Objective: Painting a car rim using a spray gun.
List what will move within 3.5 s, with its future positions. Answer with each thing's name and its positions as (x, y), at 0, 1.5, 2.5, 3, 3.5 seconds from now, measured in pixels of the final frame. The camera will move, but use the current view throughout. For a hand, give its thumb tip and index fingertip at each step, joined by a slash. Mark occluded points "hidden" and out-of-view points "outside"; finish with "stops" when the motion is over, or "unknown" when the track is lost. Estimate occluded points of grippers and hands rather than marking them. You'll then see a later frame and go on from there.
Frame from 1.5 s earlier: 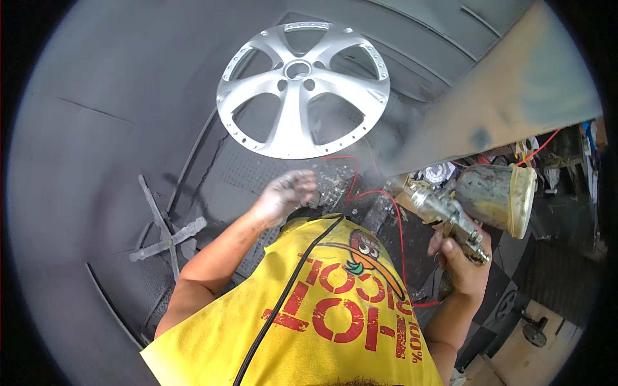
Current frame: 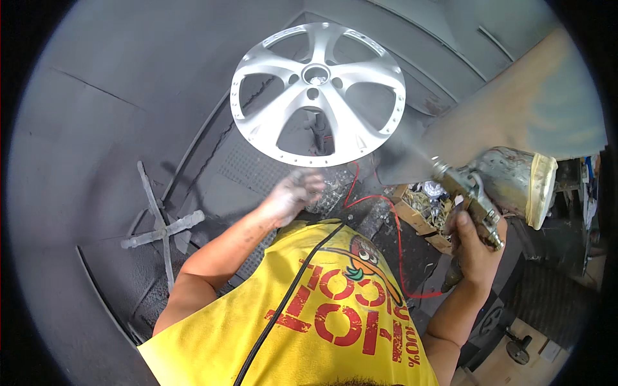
metal spray gun with paint cup: (480, 193) (489, 190) (490, 210) (483, 206) (416, 200)
left hand: (309, 195)/(317, 174) (270, 167)/(273, 148) (251, 156)/(251, 136) (331, 225)/(345, 221) (332, 219)/(343, 211)
right hand: (460, 212)/(462, 196) (469, 201)/(470, 190) (466, 219)/(477, 200) (466, 221)/(467, 217) (400, 230)/(400, 208)

